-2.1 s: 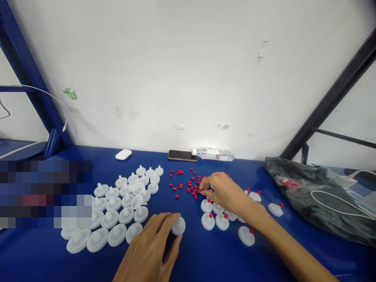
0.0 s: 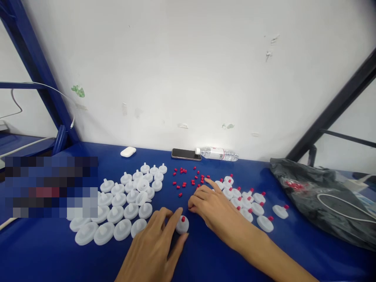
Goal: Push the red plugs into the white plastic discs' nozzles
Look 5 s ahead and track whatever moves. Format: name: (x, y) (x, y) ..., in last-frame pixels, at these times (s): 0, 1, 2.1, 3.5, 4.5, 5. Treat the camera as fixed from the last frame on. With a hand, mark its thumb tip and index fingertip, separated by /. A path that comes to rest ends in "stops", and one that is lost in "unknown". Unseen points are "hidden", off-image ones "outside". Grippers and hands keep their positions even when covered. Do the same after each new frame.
white plastic disc: (183, 225) (201, 212) stops
white plastic disc: (139, 228) (169, 234) (184, 233) (195, 252) (186, 225) (186, 225)
white plastic disc: (145, 211) (145, 211) (145, 211) (145, 211) (145, 211) (156, 211)
small red plug: (183, 219) (204, 206) stops
small red plug: hidden (197, 217) (192, 229) (197, 263) (188, 219) (188, 219)
left hand: (177, 231)/(181, 211) (161, 237)/(170, 224) (179, 241)/(186, 220) (178, 247)/(194, 245) (164, 222)/(168, 201) (159, 218)/(162, 203)
right hand: (193, 207)/(192, 212) (197, 221)/(193, 218) (194, 232)/(191, 233) outside/(181, 272) (204, 193)/(197, 198) (206, 187)/(204, 192)

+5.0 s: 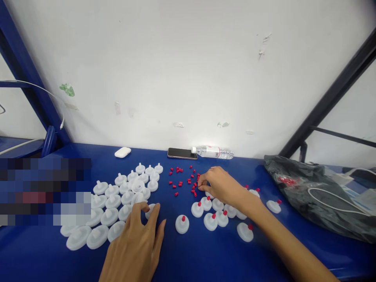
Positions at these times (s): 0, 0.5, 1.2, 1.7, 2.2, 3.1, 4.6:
white plastic disc: (151, 211) (162, 214) (165, 221) (173, 228) (166, 214) stops
white plastic disc: (137, 199) (137, 199) (137, 199) (137, 199) (137, 199) (140, 200) (208, 205)
small red plug: hidden (195, 182) (167, 229) (166, 217) (166, 210) stops
left hand: (154, 219)/(158, 203) (159, 222)/(169, 211) (159, 231)/(161, 237) (166, 232)/(165, 243) (161, 215)/(162, 198) (143, 200)/(144, 192) (160, 228)/(170, 214)
right hand: (202, 186)/(200, 191) (200, 181)/(195, 185) (164, 237)/(159, 206) (163, 250)/(156, 229) (207, 177)/(203, 177) (200, 168)/(194, 166) (207, 205)/(198, 197)

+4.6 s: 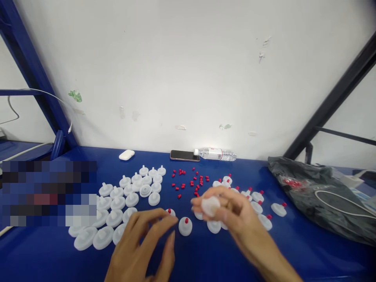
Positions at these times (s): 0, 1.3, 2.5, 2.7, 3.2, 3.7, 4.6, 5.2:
white plastic disc: (210, 206) (214, 195) stops
white plastic disc: (154, 199) (160, 200) (176, 214) (184, 220) (203, 185) (189, 194) (180, 222) (210, 181)
white plastic disc: (119, 233) (119, 233) (119, 233) (119, 233) (119, 233) (119, 233) (119, 233) (140, 230)
small red plug: hidden hidden (179, 218) (184, 229) (185, 218) (186, 207) (181, 239) hidden
left hand: (164, 229)/(173, 215) (157, 207)/(161, 195) (170, 220)/(174, 202) (171, 227)/(179, 210) (162, 217)/(173, 205) (166, 230)/(166, 194) (181, 239)/(174, 198) (134, 227)/(144, 217)
right hand: (208, 206)/(200, 198) (208, 177)/(206, 180) (175, 229)/(170, 204) (178, 245)/(161, 210) (194, 191)/(189, 182) (180, 215)/(173, 194) (178, 250)/(166, 227) (210, 173)/(208, 176)

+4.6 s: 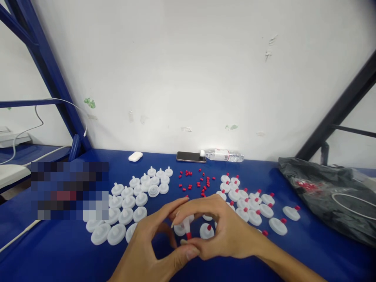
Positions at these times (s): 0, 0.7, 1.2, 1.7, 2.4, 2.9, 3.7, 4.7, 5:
white plastic disc: (207, 231) (207, 231) (207, 231) (207, 231) (207, 231) (207, 231) (207, 231) (207, 231) (221, 237)
white plastic disc: (179, 229) (179, 229) (179, 229) (179, 229) (179, 229) (179, 229) (179, 229) (179, 229) (209, 223)
white plastic disc: (188, 220) (218, 182) (217, 187) stops
white plastic disc: (131, 233) (151, 229) (162, 226) (174, 222) (183, 221) (180, 222) (186, 232) (171, 219) (168, 217)
small red plug: (209, 227) (209, 227) (209, 227) (209, 227) (209, 227) (209, 227) (209, 227) (209, 227) (223, 232)
small red plug: (184, 219) (184, 219) (184, 219) (184, 219) (184, 219) (184, 219) (184, 219) (184, 219) (208, 218)
small red plug: (189, 236) hidden hidden hidden hidden hidden (218, 183) stops
small red plug: hidden hidden hidden hidden hidden (191, 187) (189, 240) (172, 215) (169, 211)
left hand: (189, 237)/(182, 198) (145, 225)/(153, 216) (147, 229)/(163, 224) (167, 227)/(173, 216) (179, 228)/(185, 209) (181, 227)/(184, 211) (178, 232)/(184, 218) unknown
right hand: (186, 247)/(175, 225) (217, 174)/(215, 178) (212, 170)/(215, 180) (216, 169)/(215, 177) (217, 178)/(215, 182) (200, 189)/(192, 186) (189, 256)/(172, 203) (141, 249)/(152, 200) (177, 228)/(187, 197)

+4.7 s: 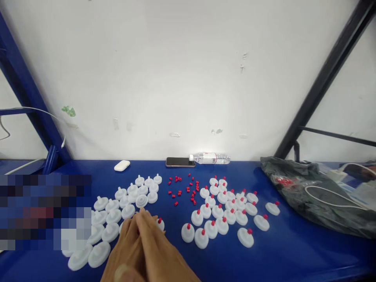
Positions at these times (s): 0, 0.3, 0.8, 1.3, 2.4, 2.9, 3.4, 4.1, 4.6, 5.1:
white plastic disc: (201, 238) (209, 242) hidden hidden hidden hidden hidden hidden hidden hidden
white plastic disc: (188, 233) (198, 229) hidden hidden hidden hidden hidden hidden hidden hidden
white plastic disc: (161, 230) (158, 227) (159, 226) (160, 225) hidden hidden (228, 201) stops
white plastic disc: (99, 254) (99, 254) (99, 254) (99, 254) hidden hidden (167, 237) (172, 223) (174, 215) (179, 212)
small red plug: (203, 232) (211, 236) hidden hidden hidden hidden hidden hidden hidden hidden
small red plug: (189, 226) (197, 224) hidden hidden hidden hidden hidden hidden hidden hidden
small red plug: (162, 225) (159, 221) (159, 220) (160, 219) hidden hidden (231, 197) stops
small red plug: hidden hidden hidden hidden hidden (192, 199) (176, 209) (178, 209) (180, 209) hidden
right hand: (127, 266)/(140, 211) (166, 237)/(176, 204) (201, 207)/(202, 190) (209, 200)/(206, 188) (170, 247)/(165, 248) (200, 204)/(194, 203) (176, 211)/(174, 210) (180, 217)/(172, 218) (175, 217)/(175, 211) (181, 216)/(183, 204)

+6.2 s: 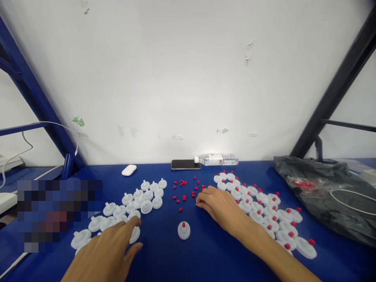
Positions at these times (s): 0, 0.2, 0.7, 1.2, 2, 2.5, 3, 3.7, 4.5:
white plastic disc: (184, 230) (184, 230) (182, 232) (194, 225) (212, 215) (212, 215) hidden hidden hidden
white plastic disc: (134, 234) (133, 233) (162, 231) (177, 231) (178, 240) (185, 230) (185, 235) hidden hidden
white plastic disc: (146, 207) (146, 207) (146, 207) (146, 207) (146, 207) (146, 207) (148, 209) (174, 221) (174, 216)
small red plug: hidden (193, 196) (191, 203) (189, 212) hidden hidden hidden hidden hidden
left hand: (130, 241)/(136, 225) (129, 233)/(134, 218) (156, 235)/(163, 219) (174, 238)/(181, 228) (175, 248)/(179, 231) (163, 231)/(171, 216) (145, 212)/(148, 205) (169, 229)/(177, 226) (177, 220)/(177, 214)
right hand: (199, 202)/(198, 208) (195, 198)/(192, 199) (179, 227)/(178, 227) (185, 216)/(186, 216) (170, 265)/(161, 239) (177, 236)/(177, 230) (180, 229)/(181, 235) (194, 208)/(186, 206) (185, 211)/(183, 215)

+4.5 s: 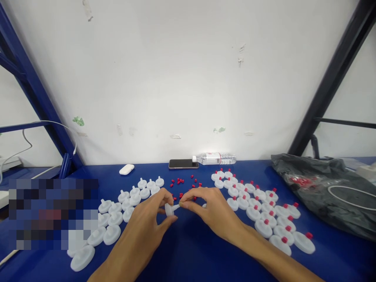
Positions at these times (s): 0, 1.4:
white plastic disc: (170, 209) (179, 220)
left hand: (172, 213)/(172, 207) (180, 225)/(172, 220)
right hand: (180, 203)/(178, 208) (178, 216)/(184, 214)

